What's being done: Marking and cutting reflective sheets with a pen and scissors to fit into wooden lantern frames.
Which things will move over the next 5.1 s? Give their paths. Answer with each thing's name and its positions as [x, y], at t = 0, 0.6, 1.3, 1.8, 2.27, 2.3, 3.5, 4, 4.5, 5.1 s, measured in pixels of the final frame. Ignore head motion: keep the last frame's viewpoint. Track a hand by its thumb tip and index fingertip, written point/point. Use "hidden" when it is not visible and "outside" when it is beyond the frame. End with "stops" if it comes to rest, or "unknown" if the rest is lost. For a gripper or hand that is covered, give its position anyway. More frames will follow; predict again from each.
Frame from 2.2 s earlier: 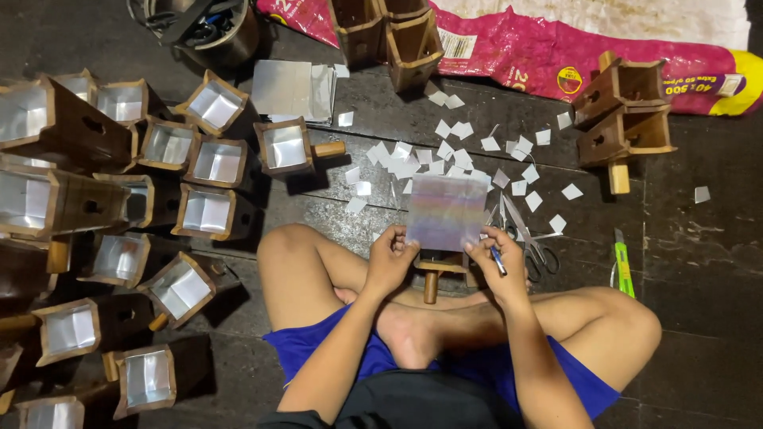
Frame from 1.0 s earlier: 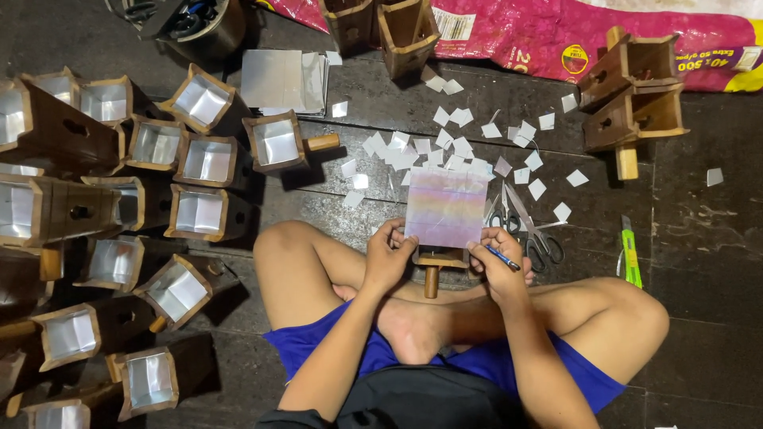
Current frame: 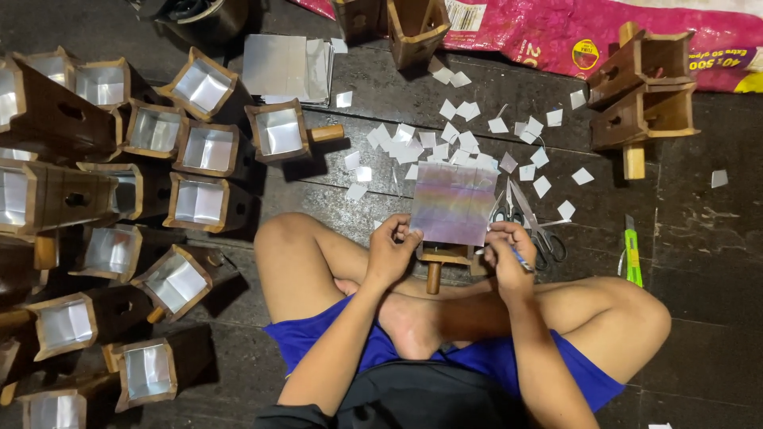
blue pen: [517, 255] [522, 278] [504, 267] stops
right hand: [492, 236]/[492, 227] [502, 253]/[501, 251] [477, 246]/[482, 247] [474, 246]/[480, 249] stops

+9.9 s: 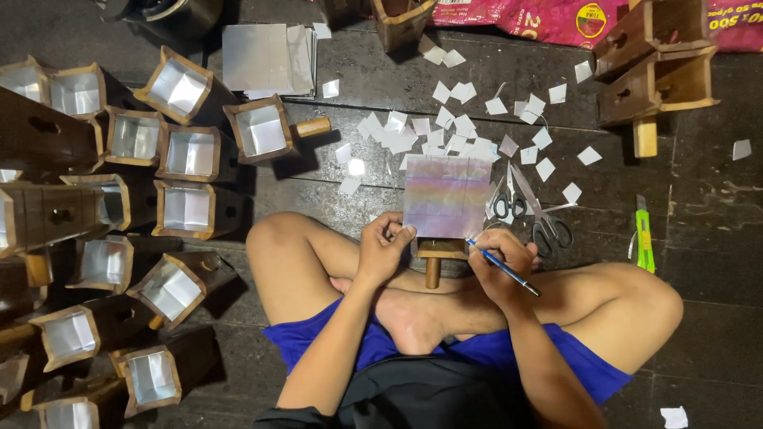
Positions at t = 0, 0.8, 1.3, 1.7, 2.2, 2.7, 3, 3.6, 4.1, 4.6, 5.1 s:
iridescent square reflective sheet: [447, 198] [445, 197] [448, 197] [450, 195] [450, 194] [450, 194] [451, 195] [449, 199] [463, 189] [472, 241] [435, 258]
blue pen: [503, 267] [503, 265] [518, 261] [461, 262] [456, 258] [456, 258] [459, 259] [526, 241] [525, 235] [564, 230] [516, 237]
wooden lantern frame with peg handle: [441, 248] [441, 248] [441, 248] [441, 248] [441, 248] [441, 248] [441, 248] [441, 248] [442, 239] [417, 231] [438, 217]
left hand: [411, 231]/[409, 220] [411, 232]/[407, 221] [413, 230]/[409, 219] [412, 231]/[408, 219] [412, 229]/[410, 221] [413, 229]/[411, 222] [414, 230]/[411, 223] [416, 231]/[411, 222] [435, 215]/[424, 199] [443, 219]/[447, 204] [406, 232]/[399, 220]
right hand: [473, 246]/[477, 252] [472, 244]/[475, 246] [486, 228]/[490, 234] [429, 244]/[433, 247] [430, 241]/[431, 246] [427, 242]/[429, 248] [426, 244]/[431, 249] [493, 217]/[498, 203] [476, 231]/[487, 232] [516, 218]/[520, 217] [474, 240]/[476, 242]

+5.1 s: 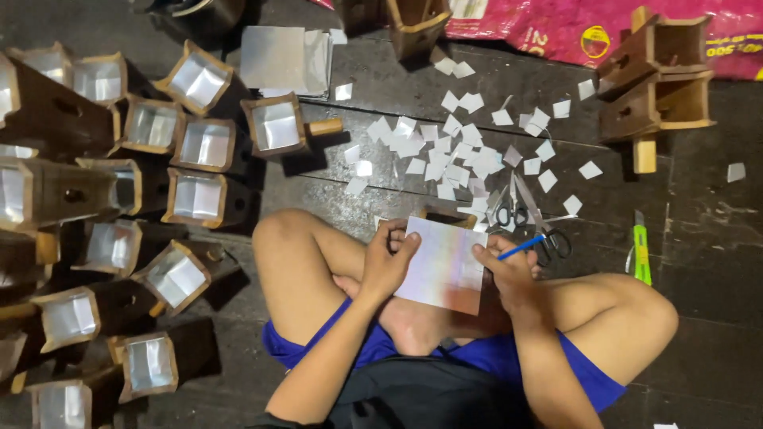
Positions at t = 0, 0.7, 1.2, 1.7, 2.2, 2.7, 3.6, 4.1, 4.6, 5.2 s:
blue pen: [520, 248] [521, 247] [533, 267] [518, 262] [514, 261] [515, 262] [510, 257] stops
left hand: [415, 237]/[407, 225] [421, 245]/[418, 238] stops
right hand: [479, 248]/[481, 251] [480, 248]/[481, 248] [499, 246]/[501, 245] [477, 249]/[483, 247] [474, 247]/[478, 247] stops

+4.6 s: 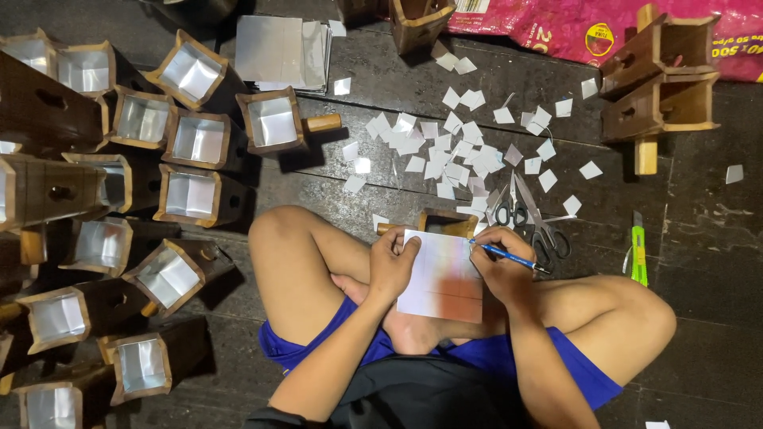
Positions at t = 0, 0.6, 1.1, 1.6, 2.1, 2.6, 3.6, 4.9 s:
iridescent square reflective sheet: [440, 276] [440, 277] [439, 277] [442, 277] [442, 280] [442, 278] [442, 280] [454, 215]
blue pen: [511, 256] [512, 256] [510, 254] [527, 257] [467, 248] [465, 246] [472, 244] [518, 261]
right hand: [473, 247]/[474, 245] [474, 249]/[474, 246] [475, 247]/[474, 244] [485, 239]/[489, 239] [438, 240]/[437, 241] [435, 239]/[435, 240] [441, 238]/[441, 236] [480, 243]/[482, 243]

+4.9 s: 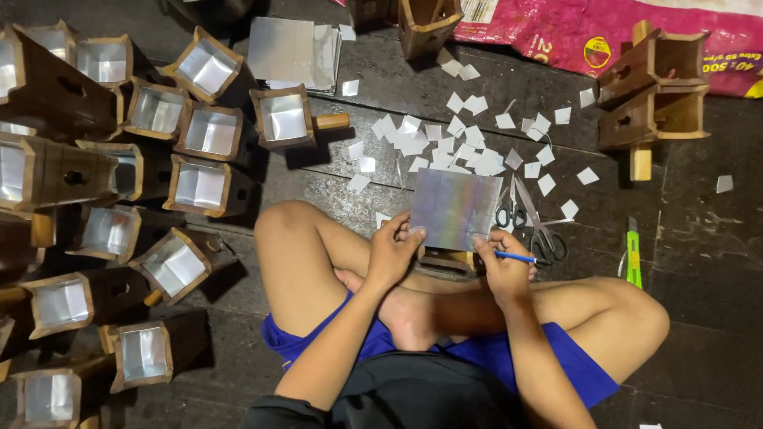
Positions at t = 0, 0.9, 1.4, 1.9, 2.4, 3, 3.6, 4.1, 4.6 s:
blue pen: [514, 256] [516, 254] [519, 253] [528, 259] [507, 280] stops
right hand: [478, 238]/[480, 239] [479, 235]/[478, 238] [479, 233]/[478, 235] [496, 234]/[492, 235] [476, 254]/[481, 260] stops

